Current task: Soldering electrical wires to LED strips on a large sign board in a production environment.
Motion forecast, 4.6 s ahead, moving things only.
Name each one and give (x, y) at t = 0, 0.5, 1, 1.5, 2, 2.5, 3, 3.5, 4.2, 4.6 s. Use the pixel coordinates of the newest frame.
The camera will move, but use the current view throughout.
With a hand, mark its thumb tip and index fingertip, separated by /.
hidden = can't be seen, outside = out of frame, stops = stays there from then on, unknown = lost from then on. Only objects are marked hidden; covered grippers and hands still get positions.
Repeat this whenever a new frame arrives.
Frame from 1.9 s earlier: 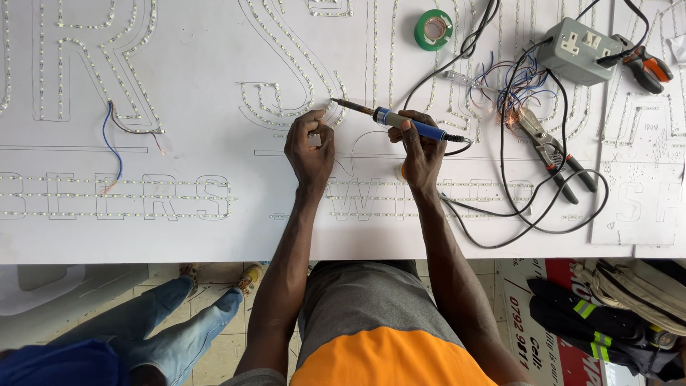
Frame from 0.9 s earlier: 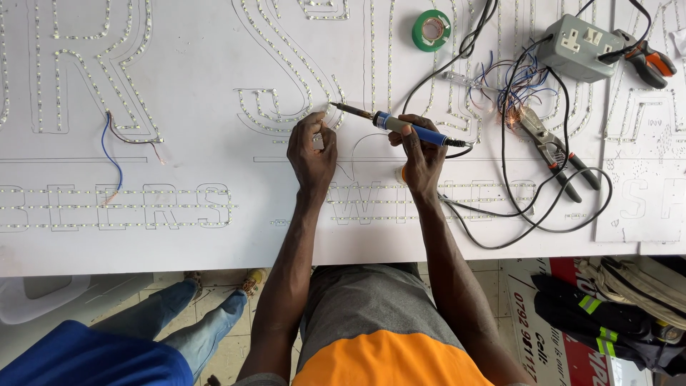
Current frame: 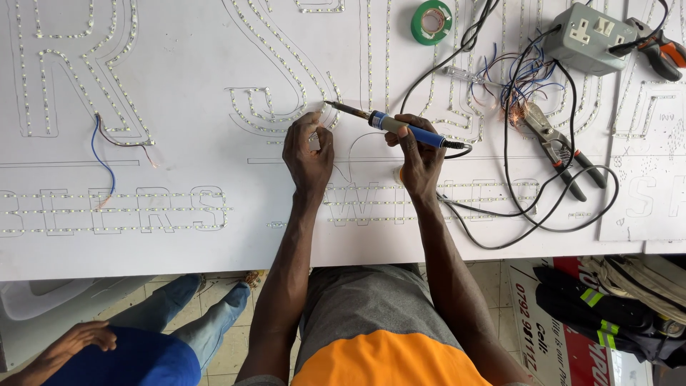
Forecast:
left hand: (317, 123)/(320, 126) (319, 122)/(321, 127) (320, 122)/(322, 128) (320, 121)/(323, 124) (320, 120)/(323, 123) (320, 119)/(322, 124) (321, 116)/(323, 121) (320, 121)/(323, 127) (325, 127)/(326, 108) (327, 129)/(326, 110)
right hand: (402, 126)/(397, 118) (404, 126)/(398, 118) (404, 126)/(397, 118) (403, 124)/(398, 118) (402, 124)/(397, 117) (403, 126)/(397, 118) (402, 125)/(397, 118) (407, 127)/(401, 118) (412, 125)/(407, 115) (417, 125)/(410, 116)

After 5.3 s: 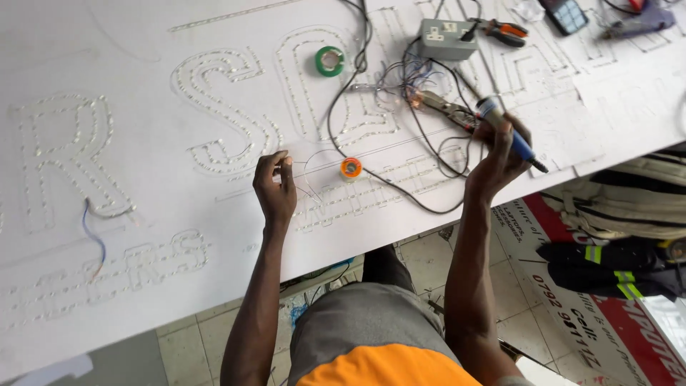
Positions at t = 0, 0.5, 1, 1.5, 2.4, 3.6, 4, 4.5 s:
blue and grey soldering iron: (497, 120) (480, 108) (485, 89) (479, 74) (344, 96) (323, 113) stops
left hand: (286, 160)/(288, 152) (381, 122)/(381, 123) (386, 77)/(383, 81) (349, 31)/(349, 34) (264, 148)/(264, 147) (262, 135)/(263, 137) stops
right hand: (507, 124)/(506, 115) (495, 109)/(491, 103) (500, 90)/(492, 83) (496, 78)/(487, 67) (359, 90)/(349, 88) (333, 105)/(324, 106) stops

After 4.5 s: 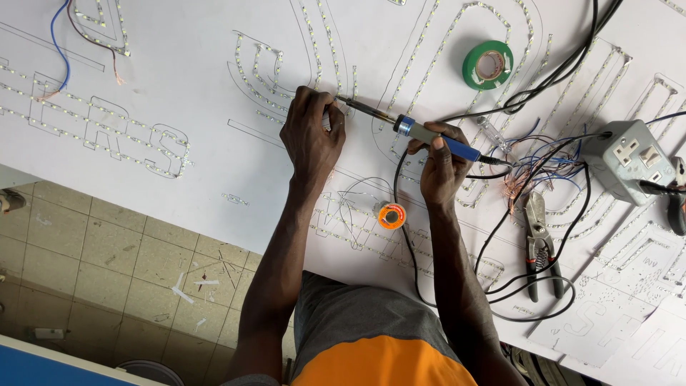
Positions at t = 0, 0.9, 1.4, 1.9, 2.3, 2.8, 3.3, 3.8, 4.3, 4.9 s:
blue and grey soldering iron: (419, 132) (428, 127) (458, 118) (496, 138) (497, 160) (516, 184) (500, 191) (516, 199) (574, 241) (576, 243)
short blue wire: hidden hidden (331, 155) (331, 155) (330, 153) (327, 151) (325, 145) (324, 139) (323, 132) (323, 132)
left hand: (330, 102)/(334, 107) (327, 105)/(330, 108) (327, 107)/(328, 109) (328, 105)/(331, 103) (329, 105)/(331, 104) (330, 105)/(331, 105) (327, 112)/(329, 110) (369, 127)/(360, 114) (530, 145)/(547, 137) (584, 118)/(579, 119)
right hand: (436, 140)/(430, 125) (447, 135)/(440, 123) (484, 128)/(470, 111) (517, 159)/(517, 133) (519, 180)/(515, 157) (541, 206)/(533, 179) (517, 212)/(512, 188) (531, 219)/(527, 197) (574, 266)/(583, 247) (576, 269)/(588, 249)

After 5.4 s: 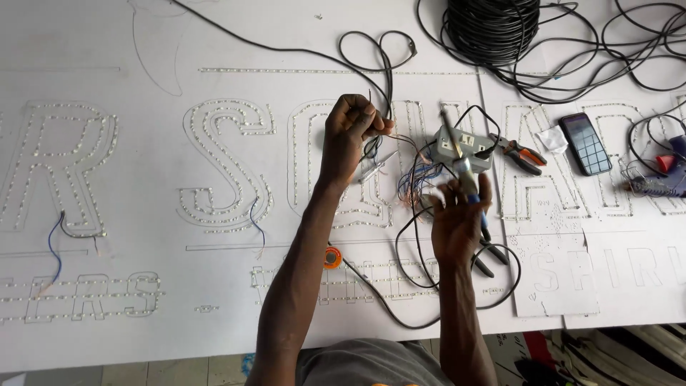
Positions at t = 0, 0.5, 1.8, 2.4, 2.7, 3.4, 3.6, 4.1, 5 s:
blue and grey soldering iron: (465, 178) (388, 161) (313, 177) (334, 179) (326, 176) stops
short dark brown wire: (394, 136) (340, 172) (267, 208) stops
left hand: (372, 107)/(371, 111) (311, 151)/(312, 154) (255, 206)/(255, 205) stops
right hand: (489, 203)/(483, 175) (364, 178)/(370, 180) (324, 180)/(313, 168) (346, 169)/(338, 170) (337, 167)/(329, 172) (335, 170)/(329, 176) (335, 170)/(328, 174) stops

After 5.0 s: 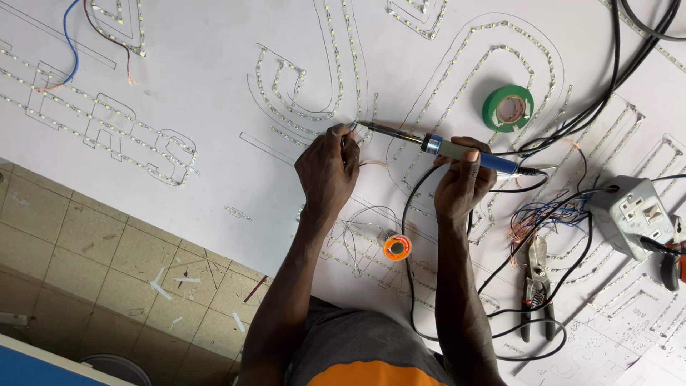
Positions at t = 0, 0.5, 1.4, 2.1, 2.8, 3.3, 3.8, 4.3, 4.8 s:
blue and grey soldering iron: (450, 150) (453, 149) (453, 148) (451, 148) (466, 147) (513, 226) (532, 297) (634, 349) (644, 372)
orange spool of solder wire: (397, 248) (397, 248) (397, 248) (397, 248) (397, 248) (397, 248) (405, 249) (534, 330) (560, 360)
short dark brown wire: (362, 163) (361, 164) (361, 163) (362, 162) (334, 157) (322, 165) stops
left hand: (348, 135)/(349, 137) (348, 133)/(348, 135) (347, 133)/(348, 136) (347, 133)/(347, 136) (325, 176)/(330, 162) (309, 231)/(302, 223) (398, 256)/(417, 240) (534, 334)/(562, 328) (557, 364)/(591, 362)
right hand: (475, 152)/(459, 144) (479, 154)/(460, 146) (482, 151)/(463, 140) (479, 152)/(460, 141) (498, 149)/(471, 133) (544, 245)/(527, 215) (536, 320)/(547, 292) (617, 371)/(626, 339) outside/(619, 366)

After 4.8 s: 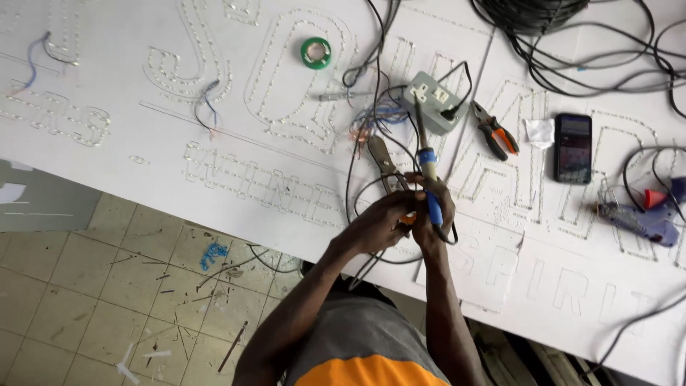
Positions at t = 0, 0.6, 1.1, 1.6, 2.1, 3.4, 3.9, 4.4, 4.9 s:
blue and grey soldering iron: (429, 169) (393, 147) (325, 143) (371, 159) (402, 157) (422, 144) (516, 214) (537, 224) (561, 208)
orange spool of solder wire: (407, 217) (290, 149) (279, 132) (276, 134) (276, 134) (276, 134) (276, 134) (276, 134) hidden
short dark wire with copper tip: hidden hidden hidden hidden (369, 108) (378, 216) (436, 226) (493, 236) (550, 245)
left hand: (412, 226)/(427, 206) (293, 158)/(295, 133) (288, 155)/(284, 118) (362, 108)/(355, 75) (364, 111)/(368, 100) (429, 154)/(434, 167) (523, 227)/(519, 225) (555, 242)/(542, 240) (576, 224)/(562, 229)
right hand: (420, 192)/(417, 177) (363, 167)/(373, 160) (305, 161)/(309, 157) (350, 166)/(352, 164) (386, 175)/(388, 166) (411, 182)/(454, 153) (480, 248)/(483, 242) (537, 270)/(540, 261) (635, 244)/(663, 234)

